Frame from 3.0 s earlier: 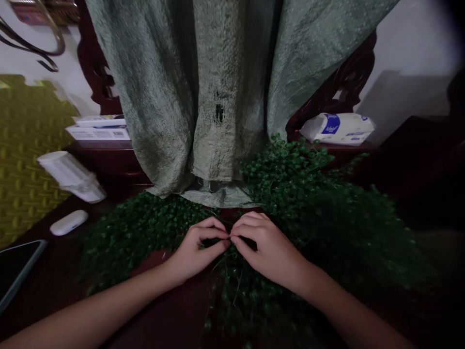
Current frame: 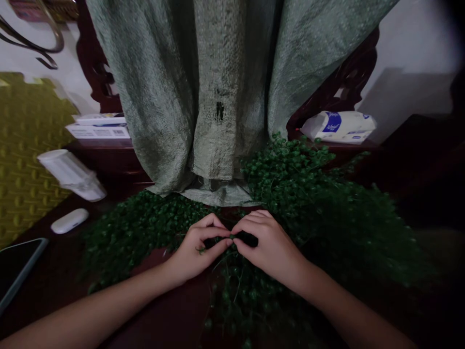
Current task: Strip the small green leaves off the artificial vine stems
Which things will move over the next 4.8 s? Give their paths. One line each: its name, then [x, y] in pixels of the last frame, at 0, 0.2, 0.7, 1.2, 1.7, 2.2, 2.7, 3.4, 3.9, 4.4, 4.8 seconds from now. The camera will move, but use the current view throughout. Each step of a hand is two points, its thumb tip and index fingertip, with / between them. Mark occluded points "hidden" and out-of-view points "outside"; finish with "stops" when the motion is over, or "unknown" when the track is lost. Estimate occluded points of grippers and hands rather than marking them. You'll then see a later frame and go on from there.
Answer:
left hand: [232, 241]/[238, 239] [231, 244]/[239, 240] [229, 247]/[241, 240] [228, 245]/[241, 238] [227, 247]/[239, 239] [224, 237]/[237, 234] [226, 237]/[231, 238] [227, 242]/[226, 248] [226, 238]/[223, 249] [234, 245]/[229, 245] [231, 242]/[232, 246]
right hand: [237, 238]/[232, 239] [235, 244]/[233, 240] [234, 245]/[233, 244] [237, 239]/[234, 243] [238, 238]/[232, 242] [235, 233]/[224, 230] [235, 234]/[225, 234] [236, 240]/[224, 245] [235, 235]/[226, 238] [235, 235]/[222, 232] [234, 237]/[222, 233]

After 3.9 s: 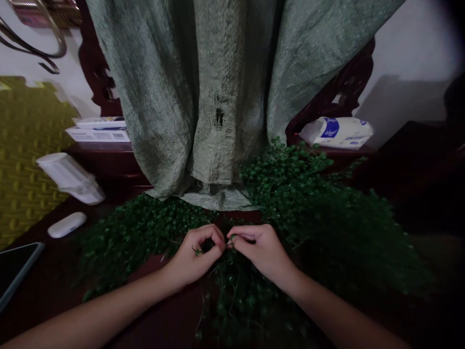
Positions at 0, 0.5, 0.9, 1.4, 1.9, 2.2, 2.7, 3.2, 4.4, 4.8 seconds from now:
left hand: [225, 244]/[222, 255] [232, 251]/[227, 250] [230, 248]/[231, 252] [229, 249]/[231, 253] [226, 254]/[227, 261] [230, 247]/[227, 254] [231, 245]/[228, 251] [230, 246]/[228, 251] [230, 247]/[230, 244] [224, 245]/[228, 229]
right hand: [234, 240]/[224, 243] [234, 240]/[221, 237] [233, 243]/[221, 238] [235, 245]/[224, 243] [234, 249]/[227, 258] [232, 243]/[225, 252] [231, 241]/[222, 248] [231, 241]/[229, 255] [235, 226]/[227, 226] [231, 235]/[225, 244]

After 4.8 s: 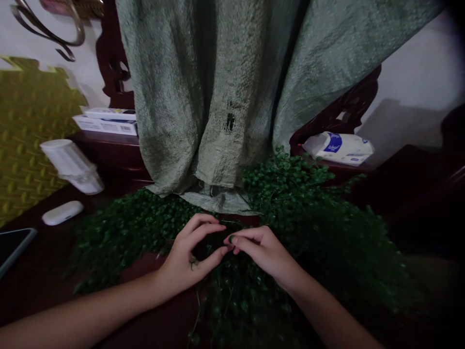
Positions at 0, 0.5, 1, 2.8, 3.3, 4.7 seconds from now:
green artificial vine stem: [226, 272] [226, 275] [226, 275] [216, 268] [225, 262] [227, 270]
left hand: [222, 248]/[228, 232] [226, 249]/[234, 240] [225, 249]/[232, 236] [157, 196]/[170, 200] [213, 249]/[224, 241] [229, 234]/[229, 221]
right hand: [230, 239]/[223, 247] [230, 241]/[231, 260] [229, 240]/[234, 260] [227, 245]/[220, 255] [239, 234]/[233, 229] [238, 236]/[231, 233]

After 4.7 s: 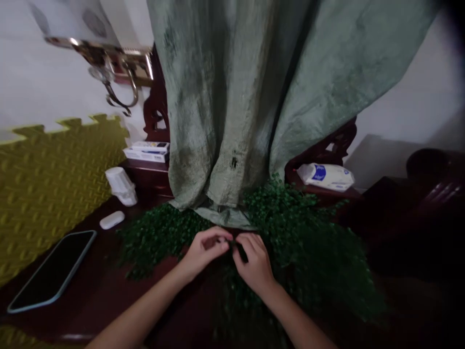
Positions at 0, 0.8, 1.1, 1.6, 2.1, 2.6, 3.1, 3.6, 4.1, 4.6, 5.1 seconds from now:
green artificial vine stem: [230, 268] [227, 256] [227, 256] [227, 257] [227, 261] [227, 261] [228, 263] [229, 264] [229, 265] [228, 267] [227, 271]
left hand: [232, 242]/[233, 233] [230, 238]/[231, 237] [232, 241]/[229, 240] [230, 241]/[230, 237] [230, 243]/[230, 237] [230, 245]/[229, 238] [233, 251]/[230, 241] [234, 253]/[231, 243] [231, 255]/[232, 246] [229, 253]/[229, 246] [229, 252]/[227, 245]
right hand: [239, 244]/[234, 242] [232, 246]/[227, 243] [234, 243]/[229, 241] [236, 243]/[235, 239] [236, 244]/[230, 241] [235, 246]/[228, 244] [236, 247]/[230, 250] [236, 252]/[230, 253] stops

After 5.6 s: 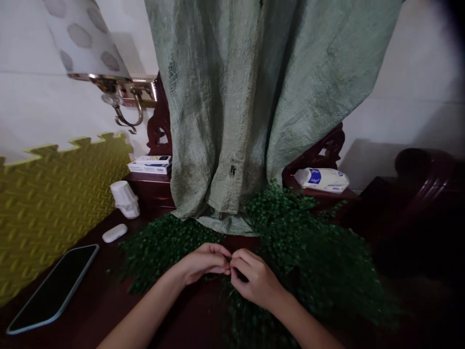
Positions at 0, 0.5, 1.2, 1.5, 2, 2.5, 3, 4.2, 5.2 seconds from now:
right hand: [236, 268]/[231, 274] [236, 269]/[230, 273] [237, 266]/[231, 263] [237, 264]/[231, 265] [234, 263]/[231, 267] [234, 262]/[231, 266] [234, 261]/[230, 264] [234, 258]/[231, 266] [235, 270]/[232, 275]

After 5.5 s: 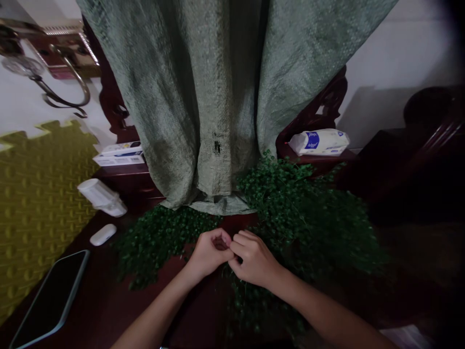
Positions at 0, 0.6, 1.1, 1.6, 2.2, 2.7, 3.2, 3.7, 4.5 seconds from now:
left hand: [233, 253]/[230, 247] [230, 251]/[229, 248] [210, 219]/[207, 218] [201, 214]/[197, 212] [197, 215]/[199, 212] [226, 238]/[230, 233] [227, 238]/[227, 230] [227, 245]/[227, 229] [228, 246]/[226, 234]
right hand: [234, 252]/[230, 257] [240, 243]/[237, 249] [235, 240]/[236, 247] [233, 241]/[235, 248] [235, 238]/[231, 242] [233, 243]/[226, 245] stops

